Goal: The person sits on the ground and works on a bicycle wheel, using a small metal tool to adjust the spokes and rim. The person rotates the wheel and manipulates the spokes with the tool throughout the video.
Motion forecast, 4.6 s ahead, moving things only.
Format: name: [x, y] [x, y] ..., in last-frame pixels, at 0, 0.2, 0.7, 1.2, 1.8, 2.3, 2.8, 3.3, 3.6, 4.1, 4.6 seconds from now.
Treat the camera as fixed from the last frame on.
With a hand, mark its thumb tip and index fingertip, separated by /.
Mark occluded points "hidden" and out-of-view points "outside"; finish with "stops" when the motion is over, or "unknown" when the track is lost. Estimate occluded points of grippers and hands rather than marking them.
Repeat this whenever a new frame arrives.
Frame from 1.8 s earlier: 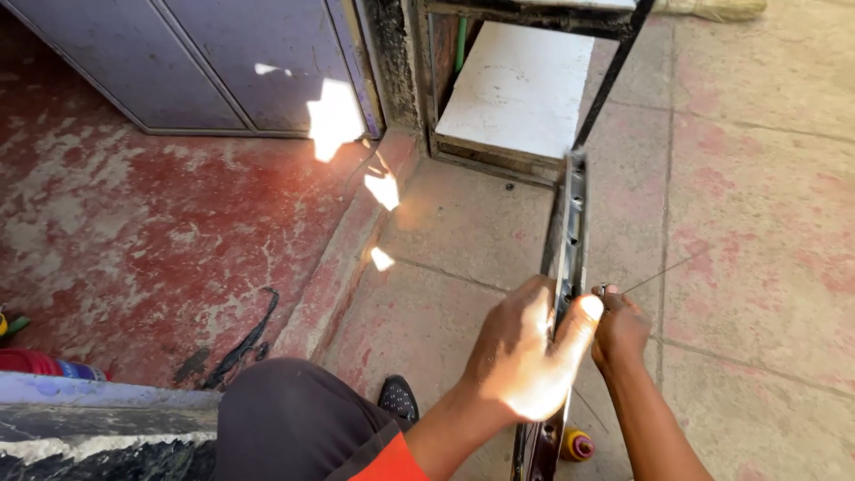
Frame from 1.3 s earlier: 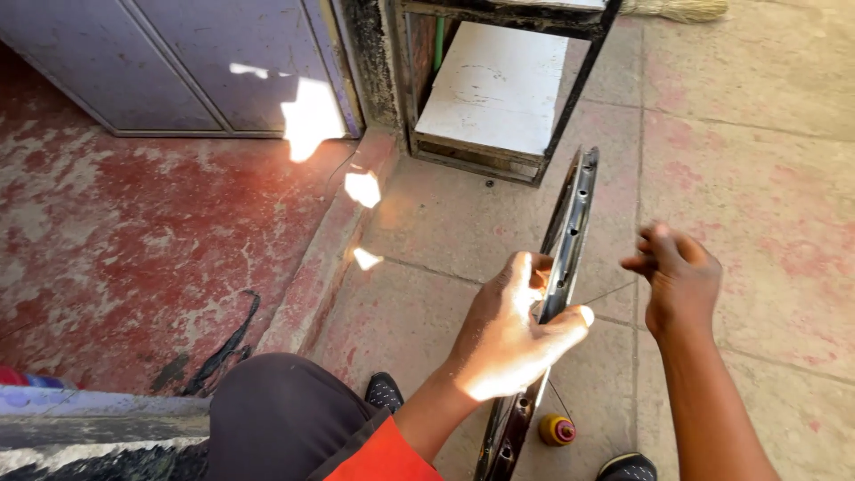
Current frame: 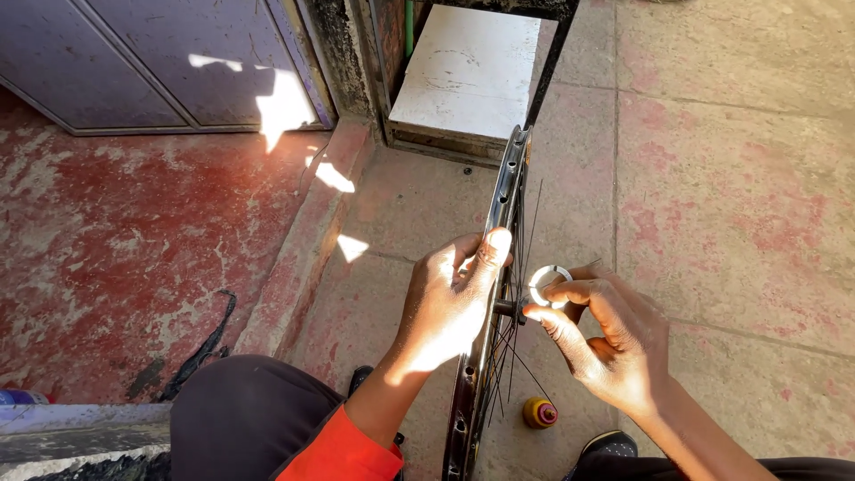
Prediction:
left hand: [502, 243]/[506, 267] [533, 294]/[516, 254] [501, 269]/[506, 271] [500, 262]/[502, 276] [524, 273]/[524, 255] [525, 273]/[517, 266] [526, 276]/[520, 270] [527, 282]/[519, 263] [526, 282]/[518, 264] [522, 271]/[522, 264] [467, 243]/[475, 218]
right hand: [528, 318]/[549, 297] [537, 312]/[555, 294] [526, 317]/[556, 298] [537, 312]/[561, 310] [541, 323]/[557, 307] [557, 323]/[578, 296] [556, 324]/[563, 275] [555, 319]/[553, 267] [548, 320]/[551, 267] [529, 316]/[533, 264] [489, 280]/[481, 239]

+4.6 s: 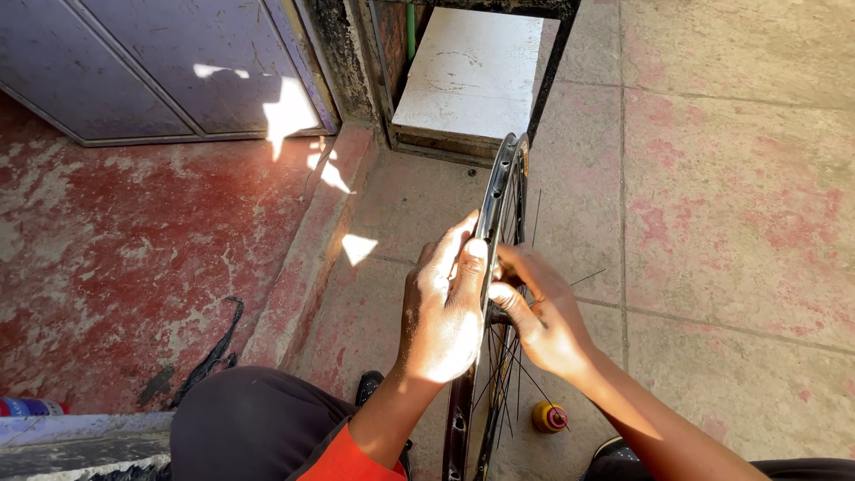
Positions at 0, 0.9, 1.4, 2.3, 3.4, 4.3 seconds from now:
bicycle wheel: [489, 313] [502, 311] [503, 311] [508, 309] stops
left hand: [468, 242]/[476, 218] [517, 289]/[495, 233] [524, 293]/[509, 242] [526, 290]/[505, 257] [522, 289]/[499, 252] [525, 291]/[505, 260]
right hand: [491, 279]/[483, 238] [519, 275]/[494, 264] [506, 294]/[500, 253] [517, 319]/[493, 275] [514, 297]/[495, 265] [528, 300]/[496, 281]

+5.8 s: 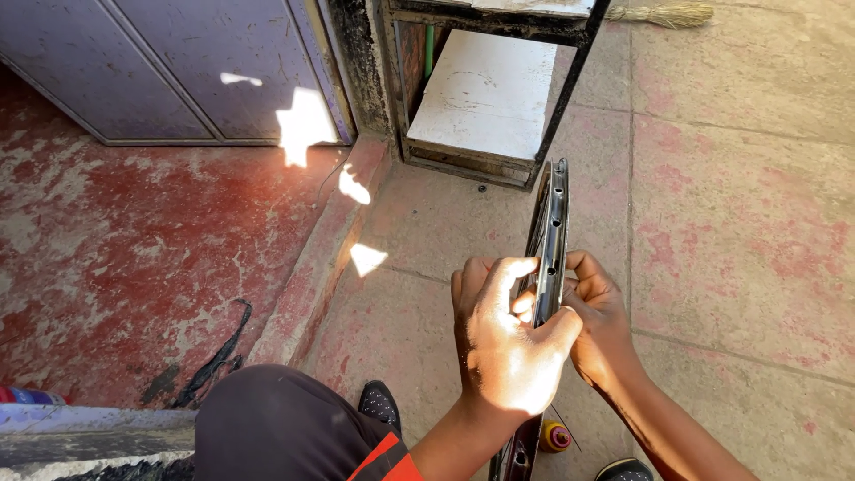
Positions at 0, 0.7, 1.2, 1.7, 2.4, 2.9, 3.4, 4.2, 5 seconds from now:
left hand: [557, 311]/[543, 273] [559, 305]/[545, 271] [569, 317]/[546, 270] [574, 318]/[553, 278] [567, 315]/[543, 272] [563, 311]/[537, 268] [562, 314]/[538, 273] [561, 309]/[534, 271] [568, 310]/[544, 272]
right hand: [553, 283]/[552, 270] [557, 290]/[536, 276] [555, 332]/[534, 267] [559, 307]/[559, 276] [557, 292]/[557, 272] [545, 316]/[536, 276] [553, 315]/[539, 288] [551, 317]/[524, 279] [568, 304]/[551, 296]

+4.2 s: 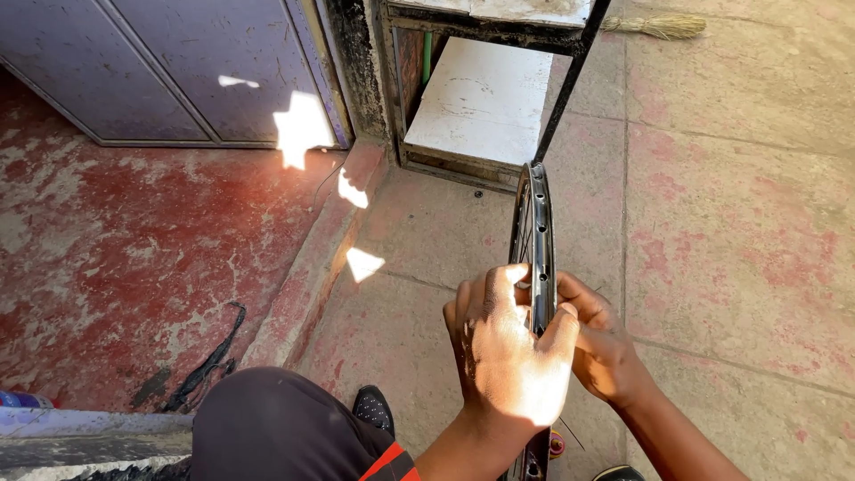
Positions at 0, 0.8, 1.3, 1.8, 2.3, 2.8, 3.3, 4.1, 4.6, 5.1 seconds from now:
round metal spoke wrench: hidden hidden hidden hidden hidden hidden [630, 250] [562, 274] [590, 253] [623, 236]
left hand: [559, 312]/[532, 275] [565, 314]/[542, 276] [571, 313]/[546, 274] [571, 316]/[545, 277] [573, 322]/[537, 274] [568, 318]/[543, 284] [535, 310]/[558, 287] [552, 331]/[560, 330] [549, 330]/[566, 315] [592, 369]/[559, 309]
right hand: [548, 321]/[521, 284] [564, 309]/[548, 301] [565, 303]/[533, 283] [565, 314]/[539, 270] [547, 309]/[551, 280] [562, 310]/[545, 288] [633, 256]/[618, 253] [565, 279]/[547, 287] [594, 261]/[575, 254] [641, 244]/[620, 237]

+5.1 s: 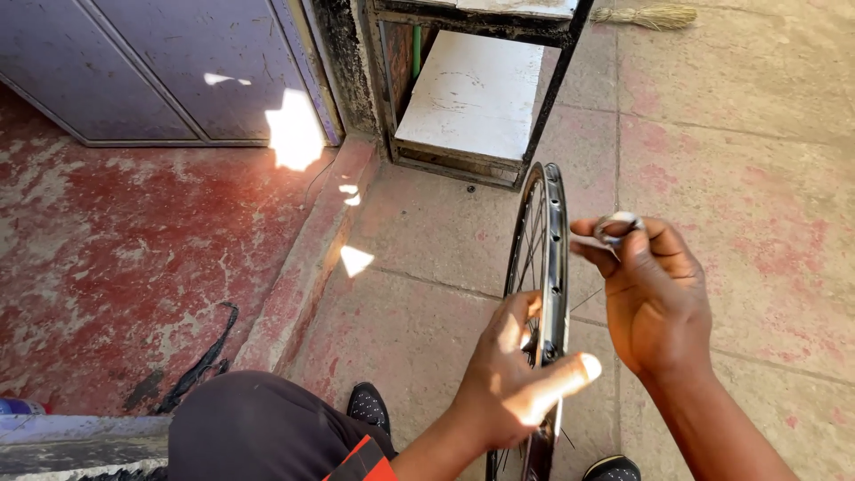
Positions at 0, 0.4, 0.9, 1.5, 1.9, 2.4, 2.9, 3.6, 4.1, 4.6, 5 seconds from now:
bicycle wheel: [533, 329] [519, 326] [513, 321] [495, 323] [524, 325] [517, 327] [527, 325] [502, 325] [489, 324] [475, 331] [471, 335]
round metal spoke wrench: [617, 228] [558, 257] [483, 270] [499, 275] [509, 278] hidden hidden [553, 247] [519, 266] [491, 282] [496, 273]
left hand: [586, 364]/[554, 303] [513, 300]/[520, 326] [490, 271]/[488, 316] [472, 270]/[473, 312] [519, 275]/[501, 322] [500, 286]/[492, 328] [520, 284]/[511, 327] [558, 321]/[531, 251] [508, 331]/[517, 293] [481, 299]/[484, 267] [470, 304]/[461, 257]
right hand: [636, 236]/[615, 230] [571, 260]/[555, 258] [491, 290]/[486, 276] [481, 292]/[478, 275] [529, 285]/[512, 267] [530, 293]/[518, 265] [542, 287]/[530, 259] [552, 270]/[554, 231] [505, 287]/[500, 272] [496, 289]/[487, 264] [488, 282]/[496, 254]

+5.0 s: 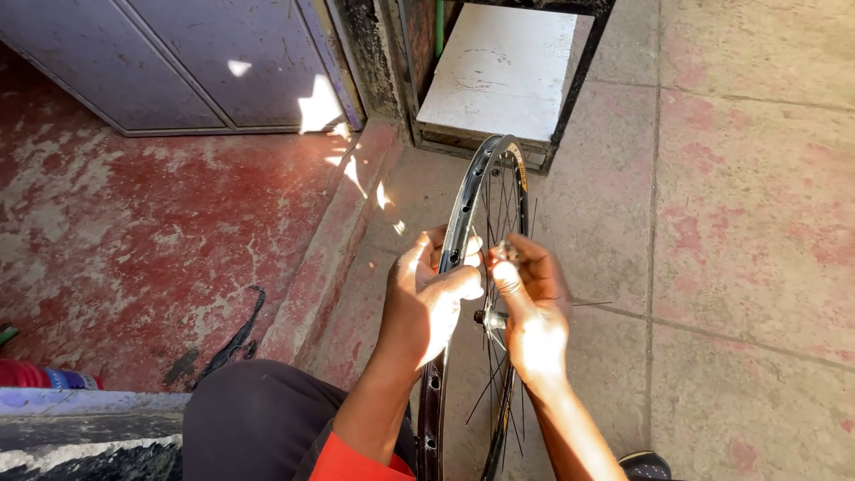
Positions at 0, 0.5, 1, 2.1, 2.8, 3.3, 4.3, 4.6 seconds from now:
round metal spoke wrench: [505, 255] [492, 243] [490, 240] [503, 242] stops
left hand: [477, 286]/[471, 239] [488, 295]/[462, 240] [486, 297]/[474, 262] [497, 299]/[502, 273] [510, 304]/[504, 283] [504, 296]/[493, 263] [506, 300]/[492, 266] [509, 301]/[489, 264]
right hand: [496, 263]/[505, 236] [478, 251]/[493, 228] [478, 252]/[491, 225] [496, 249]/[497, 226] [517, 225]/[514, 237] [518, 239]/[501, 225] [545, 225]/[511, 245] [513, 241]/[497, 222]

